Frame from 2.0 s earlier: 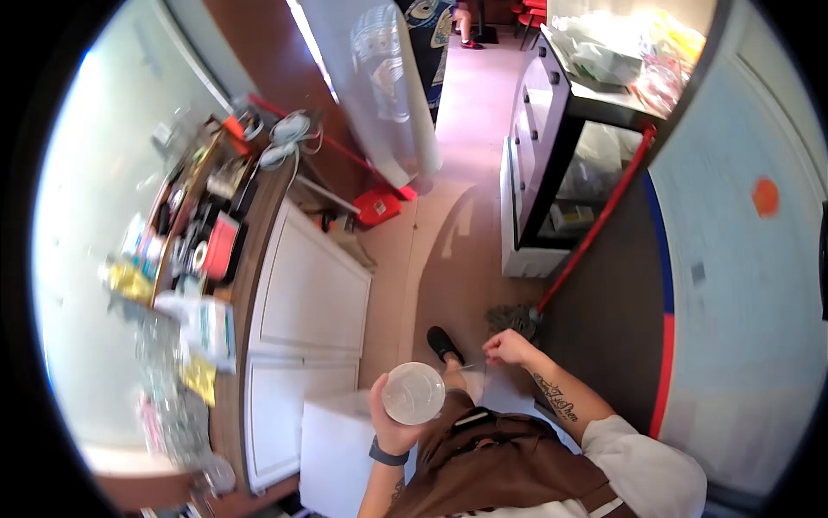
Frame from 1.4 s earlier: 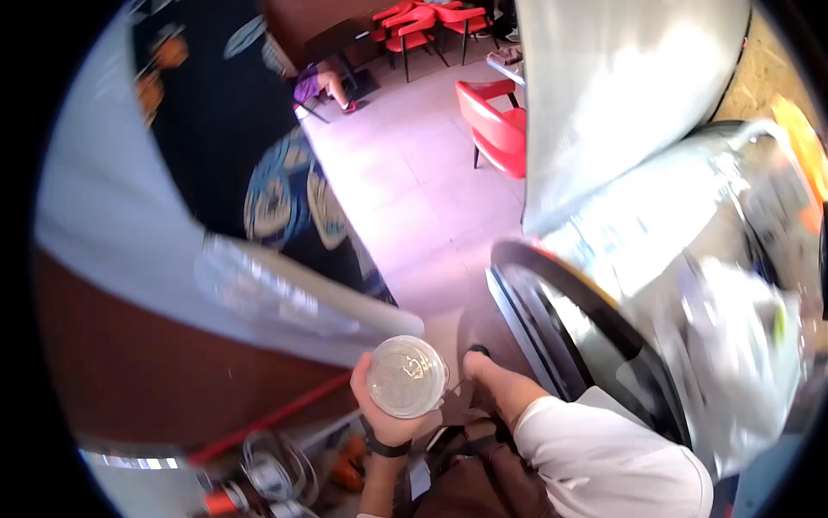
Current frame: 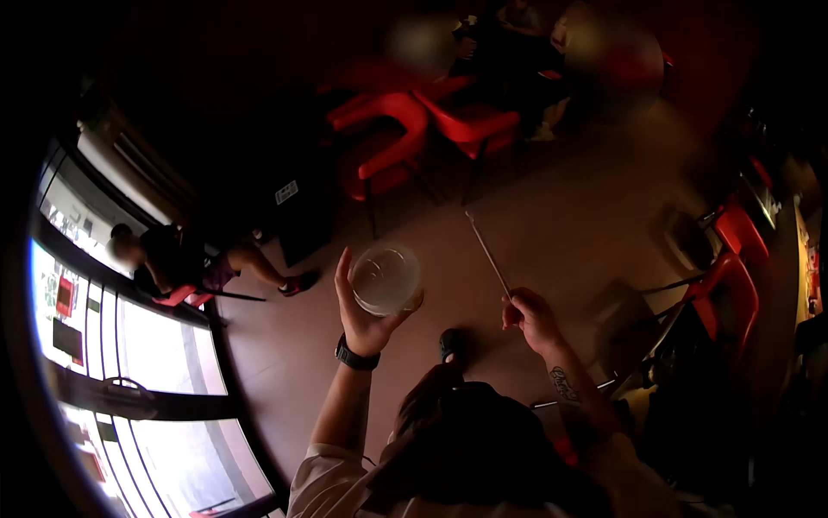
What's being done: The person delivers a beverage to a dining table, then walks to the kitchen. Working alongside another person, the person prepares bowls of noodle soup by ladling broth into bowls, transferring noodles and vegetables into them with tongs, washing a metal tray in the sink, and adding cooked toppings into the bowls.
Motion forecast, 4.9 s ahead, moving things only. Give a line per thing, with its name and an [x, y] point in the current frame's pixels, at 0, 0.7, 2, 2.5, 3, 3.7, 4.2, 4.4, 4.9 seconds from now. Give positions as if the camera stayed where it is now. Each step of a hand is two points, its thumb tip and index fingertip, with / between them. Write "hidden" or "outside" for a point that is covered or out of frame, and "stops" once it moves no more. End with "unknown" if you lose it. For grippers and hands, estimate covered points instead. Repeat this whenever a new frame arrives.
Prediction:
clear lidded plastic cup: [386, 280] [537, 62] [533, 51] [533, 51] hidden hidden hidden hidden hidden
wrapped drinking straw: [492, 260] [579, 55] [538, 42] [536, 42] hidden hidden hidden hidden hidden
left hand: [416, 305]/[347, 249] [547, 71]/[521, 49] [545, 63]/[526, 58] [576, 162]/[570, 175] [529, 282]/[523, 293] outside unknown
right hand: [516, 297]/[505, 303] [580, 87]/[575, 88] [543, 60]/[544, 58] [552, 97]/[553, 99] [490, 177]/[490, 177] outside unknown

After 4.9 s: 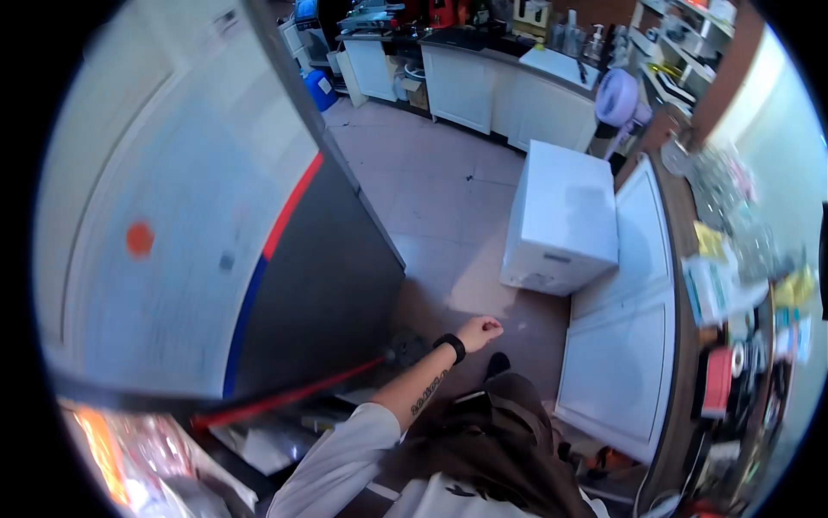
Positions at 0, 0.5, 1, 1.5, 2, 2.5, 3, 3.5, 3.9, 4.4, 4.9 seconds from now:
left hand: [502, 331]/[499, 330] [405, 150]/[403, 153] [323, 107]/[320, 113] [271, 101]/[272, 107] [240, 110]/[242, 115] [170, 157]/[170, 163] [120, 217]/[118, 221] [107, 280]/[107, 285] [109, 264]/[109, 266] [119, 266]/[121, 271] [110, 260]/[110, 266]
right hand: [542, 465]/[549, 463] [507, 152]/[507, 156] [408, 72]/[410, 74] [315, 65]/[317, 66] [249, 79]/[251, 78] [191, 134]/[193, 136] [133, 203]/[133, 206] [109, 241]/[109, 245] [97, 271]/[98, 275] stops

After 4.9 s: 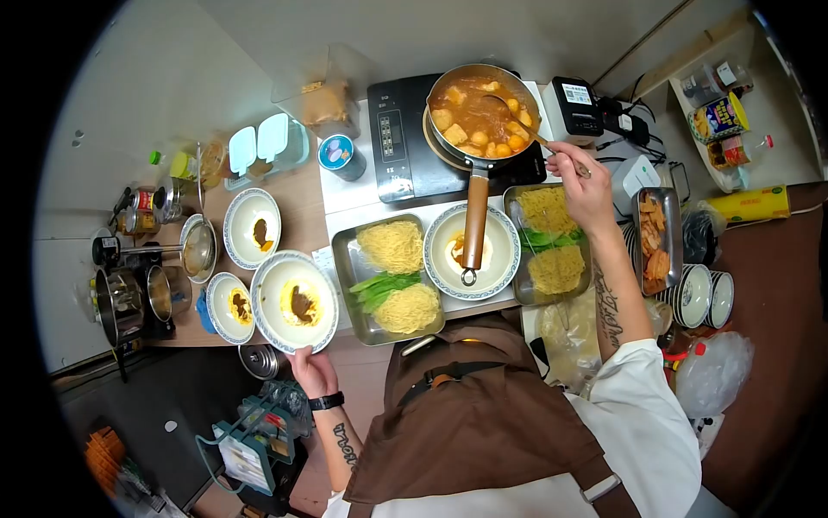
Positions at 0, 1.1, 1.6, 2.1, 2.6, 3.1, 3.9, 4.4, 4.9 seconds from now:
long metal ladle: [525, 128] [531, 130] [474, 163] [529, 120] [548, 139] [538, 130] [540, 125] [484, 160] [538, 120]
white bowl with blue patterned rim: [294, 302] [405, 183] stops
left hand: [306, 346]/[288, 325] [389, 226]/[370, 205] stops
right hand: [561, 155]/[552, 145] [595, 136]/[577, 136] [530, 172]/[513, 169] [564, 165]/[554, 157] [594, 146]/[579, 145] [588, 151]/[576, 145] [602, 134]/[587, 132] [549, 169]/[533, 165] [576, 159]/[565, 149]

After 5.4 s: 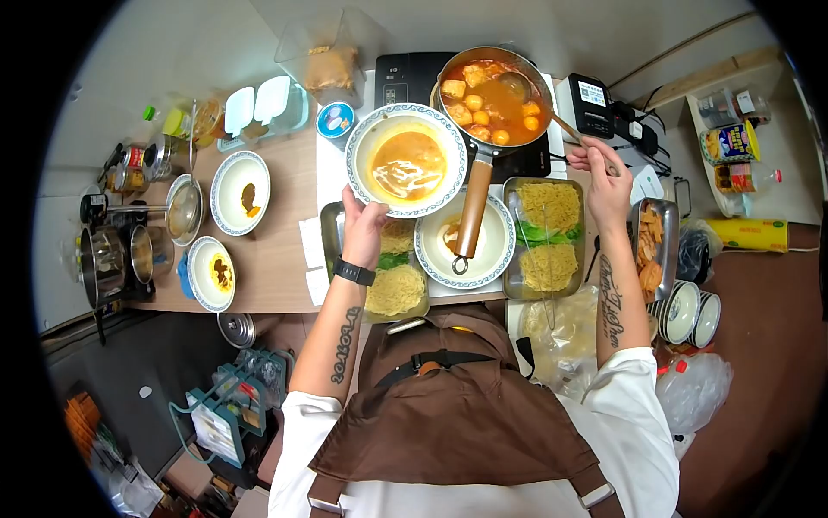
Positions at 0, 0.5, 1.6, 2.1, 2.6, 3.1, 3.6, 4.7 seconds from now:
long metal ladle: [556, 119] [560, 126] [558, 128] [554, 131] [488, 152] [557, 120] [544, 131] [288, 253]
white bowl with blue patterned rim: [406, 161] [407, 161] [407, 160] [408, 161] [406, 161] [404, 160] [400, 159] [274, 266]
left hand: [381, 206]/[364, 176] [381, 206]/[365, 178] [379, 205]/[368, 180] [380, 205]/[366, 180] [380, 205]/[364, 177] [378, 204]/[364, 177] [375, 203]/[361, 179] [275, 309]/[260, 293]
right hand: [593, 148]/[582, 141] [627, 151]/[611, 146] [601, 160]/[590, 152] [629, 157]/[613, 151] [556, 195]/[542, 188] [600, 155]/[591, 146] [623, 155]/[606, 150] [358, 267]/[338, 265]

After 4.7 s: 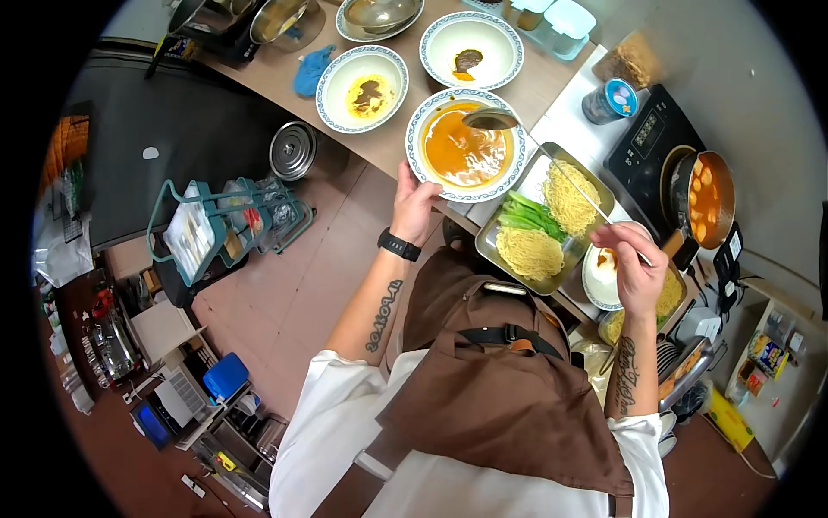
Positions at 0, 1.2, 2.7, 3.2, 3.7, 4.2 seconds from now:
long metal ladle: [554, 164] [545, 188] [732, 264] [732, 256] [714, 237] [736, 260]
white bowl with blue patterned rim: [466, 144] [441, 140] stops
white bowl with blue patterned rim: [362, 89] [349, 105] [658, 182] stops
left hand: [437, 184]/[424, 153] [340, 144]/[332, 127] [620, 194]/[621, 160] stops
right hand: [617, 243]/[610, 228] [622, 245]/[600, 224] [743, 301]/[736, 287] [754, 310]/[747, 294] [729, 287]/[725, 269] [737, 304]/[736, 290]

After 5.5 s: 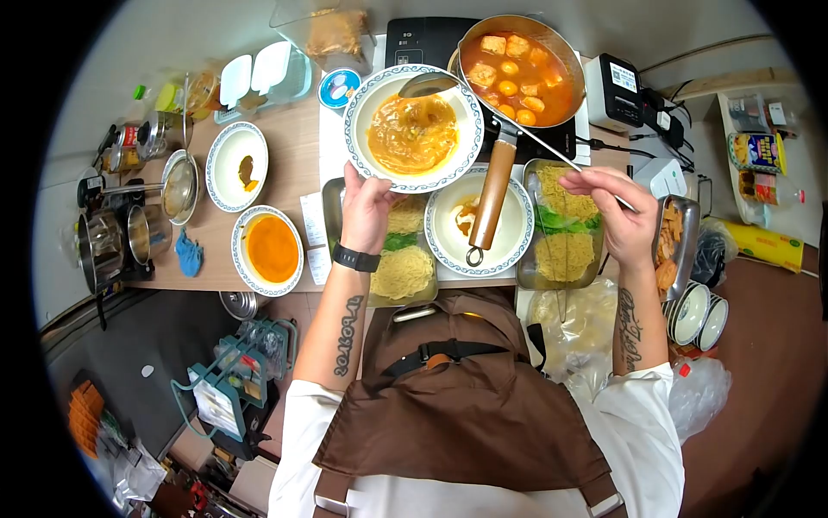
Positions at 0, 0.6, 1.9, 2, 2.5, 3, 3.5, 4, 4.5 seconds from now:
long metal ladle: [517, 127] [597, 104] [594, 102] [593, 104] [589, 101] [530, 114] [594, 104] [579, 102] [508, 122]
right hand: [594, 187]/[579, 173] [645, 139]/[630, 127] [631, 146]/[621, 131] [628, 141]/[617, 127] [666, 137]/[646, 127] [612, 162]/[596, 147] [629, 141]/[618, 130] [660, 140]/[640, 129] [590, 173]/[575, 157]

